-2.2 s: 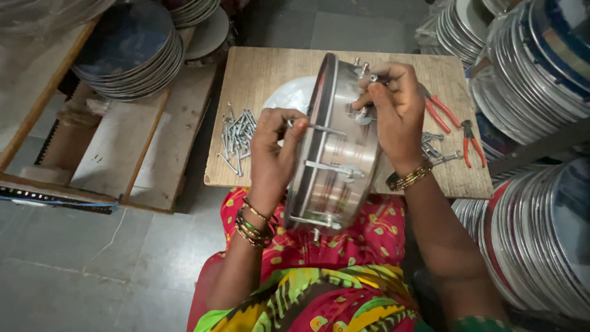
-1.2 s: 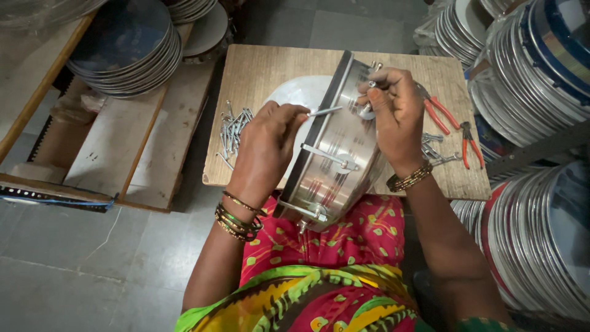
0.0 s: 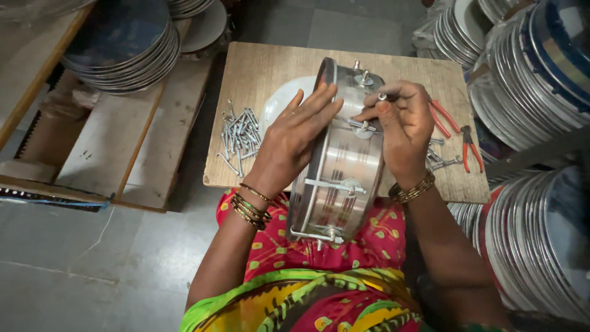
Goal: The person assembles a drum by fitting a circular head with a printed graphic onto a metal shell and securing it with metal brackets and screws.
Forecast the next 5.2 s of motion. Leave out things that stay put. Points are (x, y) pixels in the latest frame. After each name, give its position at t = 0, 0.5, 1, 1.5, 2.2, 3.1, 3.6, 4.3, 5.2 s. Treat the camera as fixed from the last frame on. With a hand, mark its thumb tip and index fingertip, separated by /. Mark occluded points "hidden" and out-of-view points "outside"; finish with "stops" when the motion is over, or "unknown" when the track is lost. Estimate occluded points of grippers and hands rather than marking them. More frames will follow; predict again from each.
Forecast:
metal drum with printed head: (337, 152) (335, 152) (334, 153) (340, 155) (340, 160) (331, 162) stops
metal hook bracket: (352, 123) (341, 118) (342, 120) (343, 126) (341, 149) (336, 159) stops
small metal nut: (382, 97) (376, 103) (373, 105) (395, 101) (385, 155) (378, 164) (378, 163) (376, 166) (373, 164)
left hand: (323, 135)/(342, 100) (321, 118)/(324, 95) (313, 118)/(319, 105) (334, 148)/(311, 98) (328, 170)/(304, 125) (328, 184)/(296, 137) stops
right hand: (380, 102)/(384, 93) (376, 108)/(378, 97) (373, 111)/(377, 100) (394, 106)/(395, 95) (382, 157)/(385, 146) (377, 162)/(378, 155) (382, 160)/(381, 157) (378, 162)/(376, 160) (373, 168)/(375, 154)

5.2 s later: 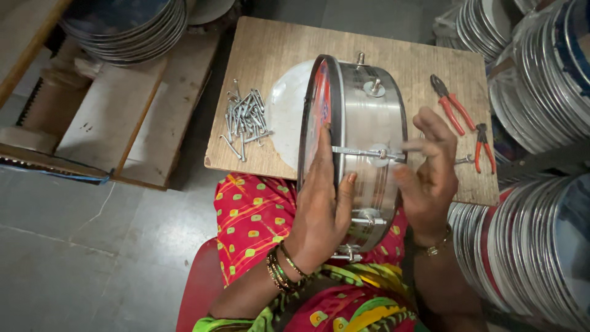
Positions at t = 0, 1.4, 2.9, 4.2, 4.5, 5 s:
metal drum with printed head: (354, 155) (358, 155) (368, 158) (363, 156) stops
metal hook bracket: (360, 152) (363, 152) (376, 158) (365, 155) stops
left hand: (349, 176)/(317, 125) (353, 179)/(322, 127) (362, 184)/(337, 131) (353, 181)/(325, 128) stops
right hand: (398, 161)/(400, 145) (404, 160)/(403, 153) (412, 142)/(441, 98) (425, 161)/(405, 148) (454, 182)/(405, 146) (448, 197)/(398, 150)

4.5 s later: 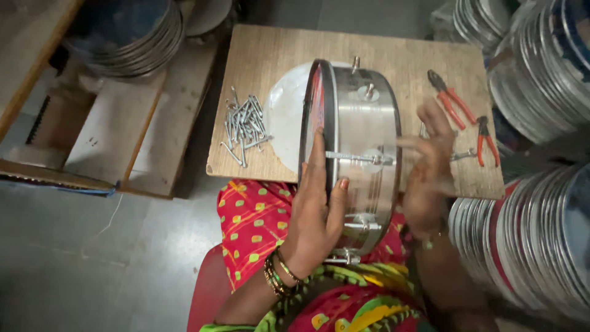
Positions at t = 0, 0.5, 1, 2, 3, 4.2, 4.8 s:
metal drum with printed head: (351, 158) (350, 157) (349, 159) (346, 159) (337, 159) (347, 159) (352, 156)
right hand: (442, 177)/(395, 143) (438, 192)/(389, 147) (435, 201)/(390, 148) (382, 161)/(386, 147) (378, 155)/(382, 150) (377, 158)/(384, 149) (383, 155)/(387, 149)

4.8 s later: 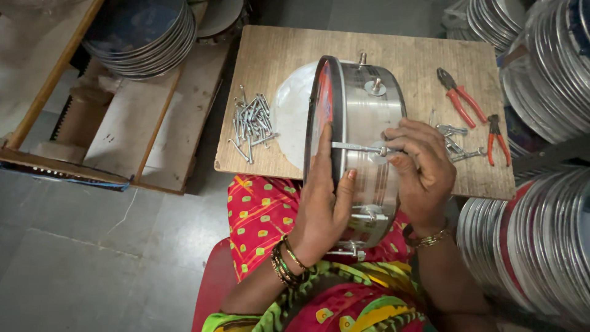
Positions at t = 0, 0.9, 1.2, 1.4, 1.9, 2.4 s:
metal drum with printed head: (356, 152) (343, 158) (349, 162) (346, 165) (332, 170) (324, 170)
metal hook bracket: (357, 148) (342, 156) (342, 168) (342, 181) (316, 194) (309, 189)
small metal nut: (390, 151) (377, 159) (376, 170) (368, 183) (345, 192) (338, 188)
left hand: (351, 172)/(323, 126) (336, 182)/(307, 137) (330, 177)/(308, 135) (332, 140)/(307, 101) (301, 145)/(286, 106) (294, 144)/(279, 101)
right hand: (387, 151)/(391, 145) (373, 158)/(377, 152) (373, 169)/(374, 159) (373, 179)/(367, 173) (390, 160)/(375, 156) (379, 184)/(360, 192)

